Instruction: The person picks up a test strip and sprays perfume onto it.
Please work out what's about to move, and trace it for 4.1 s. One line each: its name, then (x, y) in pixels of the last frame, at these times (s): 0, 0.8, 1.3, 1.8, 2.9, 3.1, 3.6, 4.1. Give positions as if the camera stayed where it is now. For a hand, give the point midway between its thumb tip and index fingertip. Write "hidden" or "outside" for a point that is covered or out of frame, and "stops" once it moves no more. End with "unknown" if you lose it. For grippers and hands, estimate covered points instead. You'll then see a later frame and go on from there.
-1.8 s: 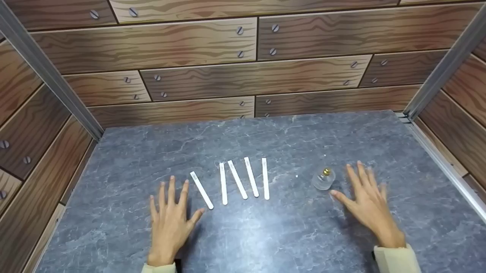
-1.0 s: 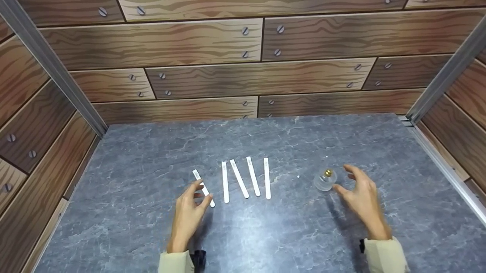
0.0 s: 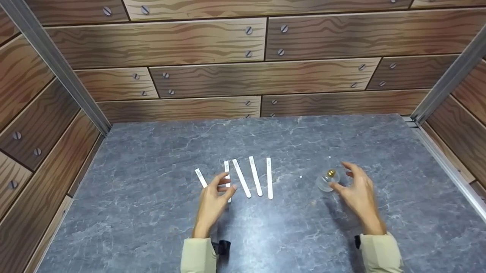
left hand: (240, 183) (253, 181) (260, 183) (268, 182) (274, 185) (274, 185) (274, 185) (277, 189)

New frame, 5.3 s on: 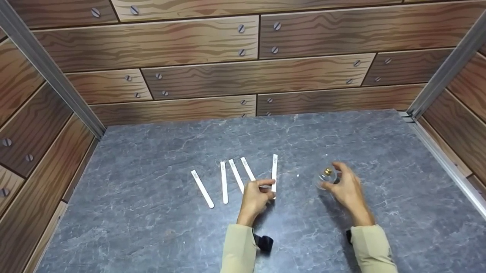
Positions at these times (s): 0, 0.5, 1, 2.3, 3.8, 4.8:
white paper test strip: (274, 176) (272, 177) (270, 177) (264, 179) (268, 180) (270, 185)
glass perfume bottle with gold nozzle: (327, 179) (327, 179) (327, 178) (326, 177) (321, 181) (315, 180)
left hand: (280, 191) (278, 194) (277, 195) (271, 197) (275, 197) (277, 203)
right hand: (332, 176) (328, 176) (326, 178) (331, 175) (319, 179) (310, 175)

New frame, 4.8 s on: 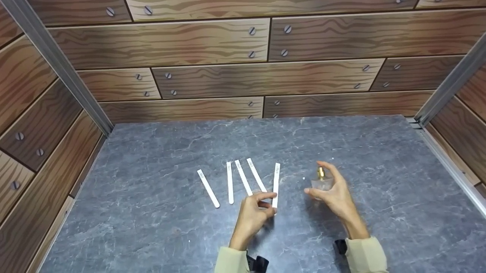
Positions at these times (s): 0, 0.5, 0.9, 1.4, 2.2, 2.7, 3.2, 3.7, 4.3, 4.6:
white paper test strip: (276, 187) (277, 190) (280, 195) (282, 193) (287, 194) (285, 192) (286, 192) (284, 191) (278, 194) (279, 189)
left hand: (283, 205) (283, 209) (285, 215) (289, 213) (293, 215) (290, 213) (292, 212) (290, 211) (287, 212) (288, 207)

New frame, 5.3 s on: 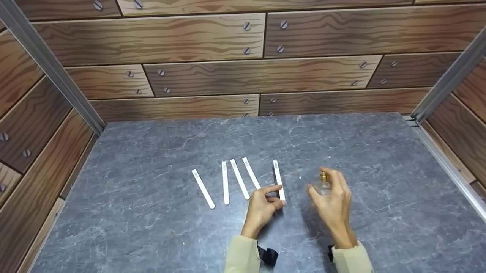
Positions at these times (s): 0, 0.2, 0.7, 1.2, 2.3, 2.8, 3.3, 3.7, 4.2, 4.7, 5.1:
white paper test strip: (253, 176) (253, 176) (253, 176) (253, 176) (253, 176) (253, 176) (249, 169) (252, 167) (260, 171) (271, 172) (263, 172)
left hand: (289, 197) (290, 195) (288, 196) (285, 192) (266, 187) (264, 183) (264, 183) (264, 184) (269, 189) stops

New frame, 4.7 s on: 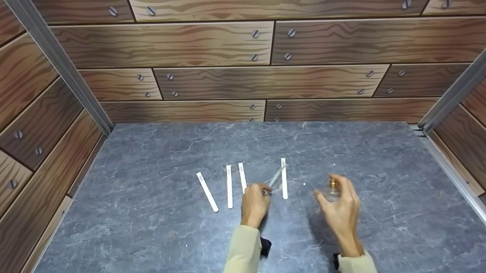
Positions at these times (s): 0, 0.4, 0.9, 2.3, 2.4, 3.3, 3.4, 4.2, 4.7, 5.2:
white paper test strip: (276, 177) (268, 178) (275, 183) (276, 201) (276, 200) (278, 200) stops
glass perfume bottle with gold nozzle: (333, 192) (332, 192) (331, 192) (318, 196) stops
left hand: (274, 195) (273, 193) (279, 202) (281, 218) (282, 218) (283, 219) stops
right hand: (327, 185) (327, 186) (326, 186) (313, 191) stops

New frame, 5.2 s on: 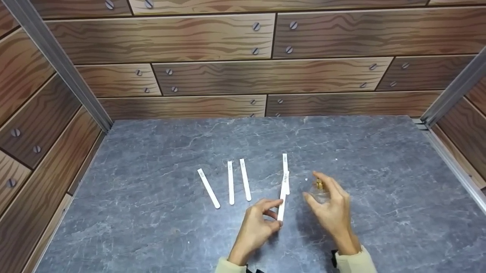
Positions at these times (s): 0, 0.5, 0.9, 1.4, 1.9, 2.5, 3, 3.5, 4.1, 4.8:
white paper test strip: (283, 196) (284, 196) (284, 195) (282, 195) (280, 193) (276, 183) (275, 177) (275, 174) stops
glass perfume bottle with gold nozzle: (321, 193) (323, 194) (322, 194) (320, 194) (323, 192) (326, 190) (331, 189) stops
left hand: (288, 213) (289, 213) (289, 213) (288, 212) (286, 210) (282, 201) (283, 194) (284, 192) stops
right hand: (314, 185) (317, 186) (316, 187) (315, 189) (320, 187) (320, 188) (324, 186) (326, 183) stops

